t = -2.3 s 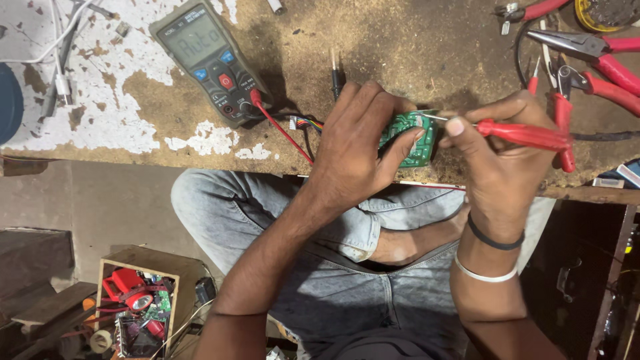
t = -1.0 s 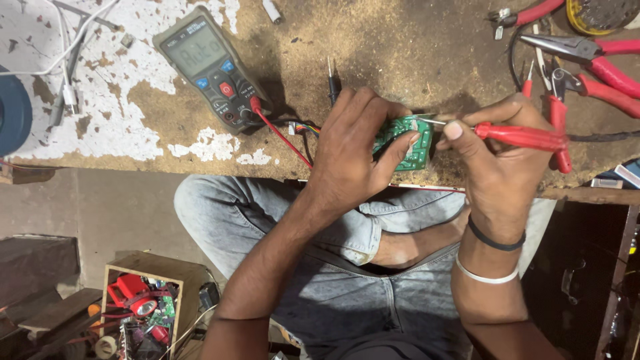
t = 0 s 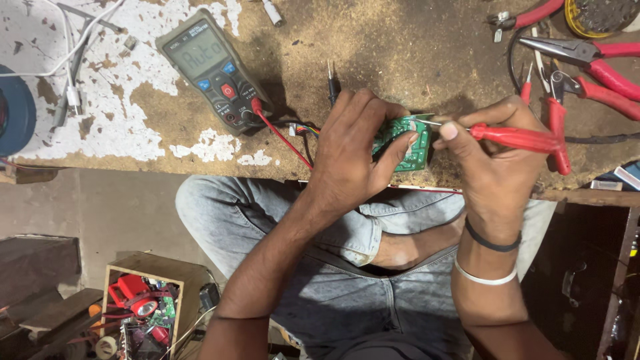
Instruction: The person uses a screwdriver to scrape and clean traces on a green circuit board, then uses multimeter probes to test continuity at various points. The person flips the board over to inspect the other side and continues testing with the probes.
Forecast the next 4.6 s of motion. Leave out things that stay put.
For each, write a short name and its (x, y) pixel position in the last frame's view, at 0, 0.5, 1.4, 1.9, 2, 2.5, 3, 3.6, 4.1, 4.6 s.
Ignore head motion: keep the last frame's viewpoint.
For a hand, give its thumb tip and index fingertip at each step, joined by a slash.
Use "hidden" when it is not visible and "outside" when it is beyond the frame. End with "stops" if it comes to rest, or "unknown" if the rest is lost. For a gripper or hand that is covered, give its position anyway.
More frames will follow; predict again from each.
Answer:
green circuit board: (403, 143) (403, 143) (403, 145) (403, 145) (403, 144) (403, 143) (408, 148) (408, 150) (405, 156) (401, 152)
red-handled screwdriver: (488, 133) (487, 133) (489, 135) (491, 136) (488, 135) (487, 134) (513, 132) (468, 140) (467, 148) (463, 146)
left hand: (412, 137)/(400, 112) (413, 137)/(398, 114) (412, 138)/(399, 117) (411, 138)/(398, 116) (412, 136)/(398, 114) (414, 135)/(399, 114) (420, 146)/(404, 121) (425, 150)/(410, 120) (412, 134)/(392, 128) (402, 127)/(387, 125)
right hand: (446, 124)/(468, 129) (445, 126)/(467, 130) (448, 126)/(470, 130) (449, 125)/(471, 129) (446, 126)/(468, 130) (445, 125)/(468, 129) (482, 118)/(481, 108) (434, 124)/(441, 117) (431, 135)/(438, 121) (430, 135)/(436, 115)

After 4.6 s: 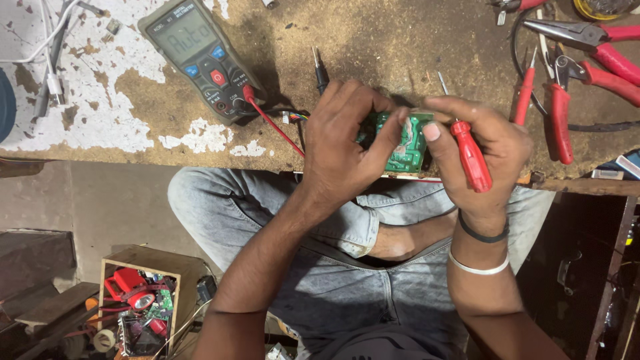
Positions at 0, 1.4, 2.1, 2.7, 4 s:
green circuit board: (398, 142) (395, 129) stops
red-handled screwdriver: (463, 134) (476, 131) stops
left hand: (399, 115)/(383, 113) (382, 115)/(384, 100) stops
right hand: (428, 123)/(434, 103) (451, 113)/(443, 115) (452, 116)/(445, 110) (449, 117)/(439, 107) (459, 112)/(442, 110)

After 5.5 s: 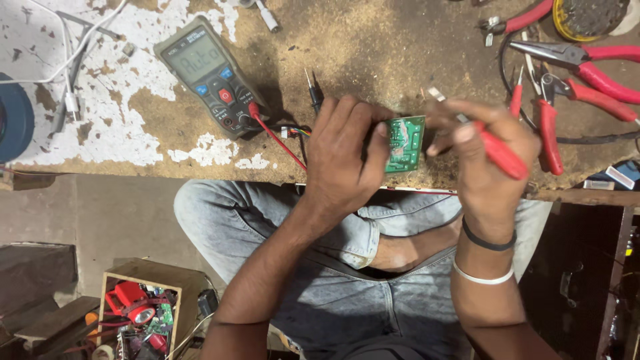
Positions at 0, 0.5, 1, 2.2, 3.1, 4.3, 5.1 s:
green circuit board: (396, 145) (395, 147) (395, 126) (390, 129) stops
red-handled screwdriver: (481, 134) (464, 146) (457, 146) (434, 158) (428, 164) stops
left hand: (380, 126)/(384, 118) (376, 121)/(375, 123) (388, 124)/(383, 96) (389, 127)/(377, 108) stops
right hand: (462, 136)/(450, 112) (435, 141)/(436, 125) (435, 140)/(434, 129) (404, 146)/(414, 134) (394, 155)/(406, 142) (397, 149)/(405, 141) (397, 156)/(404, 146)

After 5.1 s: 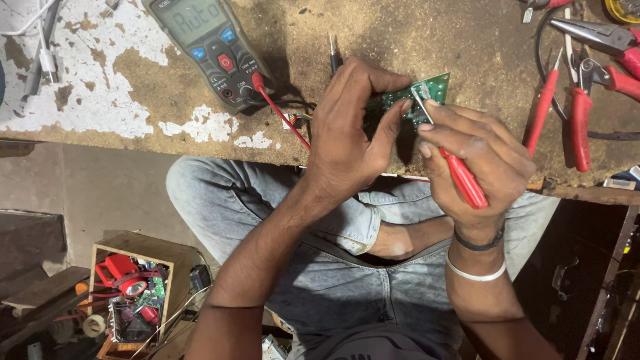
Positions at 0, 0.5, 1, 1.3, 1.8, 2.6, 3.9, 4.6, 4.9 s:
green circuit board: (410, 106) (411, 106) (412, 103) (413, 103) (414, 104) (415, 102) (419, 102) (409, 121) (407, 124)
red-handled screwdriver: (447, 153) (447, 153) (448, 154) (450, 152) (452, 152) (455, 153) (460, 151) (483, 153) (481, 155)
left hand: (405, 106)/(398, 85) (406, 106)/(399, 84) (404, 101)/(400, 81) (406, 103)/(402, 81) (407, 102)/(402, 83) (411, 102)/(405, 84) (412, 102)/(404, 86) (426, 113)/(400, 102) (410, 108)/(395, 106)
right hand: (417, 141)/(427, 130) (418, 138)/(427, 128) (421, 134)/(427, 124) (424, 137)/(432, 125) (424, 139)/(431, 127) (425, 136)/(435, 122) (431, 133)/(441, 122) (453, 137)/(461, 124) (448, 140)/(460, 127)

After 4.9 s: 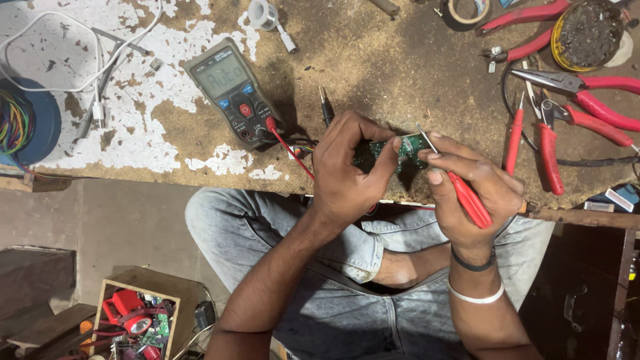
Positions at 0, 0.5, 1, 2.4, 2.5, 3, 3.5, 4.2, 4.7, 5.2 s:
green circuit board: (392, 154) (396, 152) (397, 145) (402, 137) (401, 138) (404, 137) stops
left hand: (394, 141)/(381, 140) (388, 135)/(382, 130) (382, 123)/(382, 118) (415, 174)/(395, 96) (415, 170)/(392, 98) (411, 171)/(396, 106) (413, 171)/(398, 104) (414, 173)/(400, 106) stops
right hand: (426, 167)/(436, 156) (428, 165)/(435, 153) (424, 166)/(430, 154) (473, 184)/(443, 159) (468, 187)/(440, 163) (448, 178)/(431, 158) (448, 170)/(434, 158) (439, 169)/(433, 159) (449, 161)/(434, 165) (446, 161)/(433, 165)

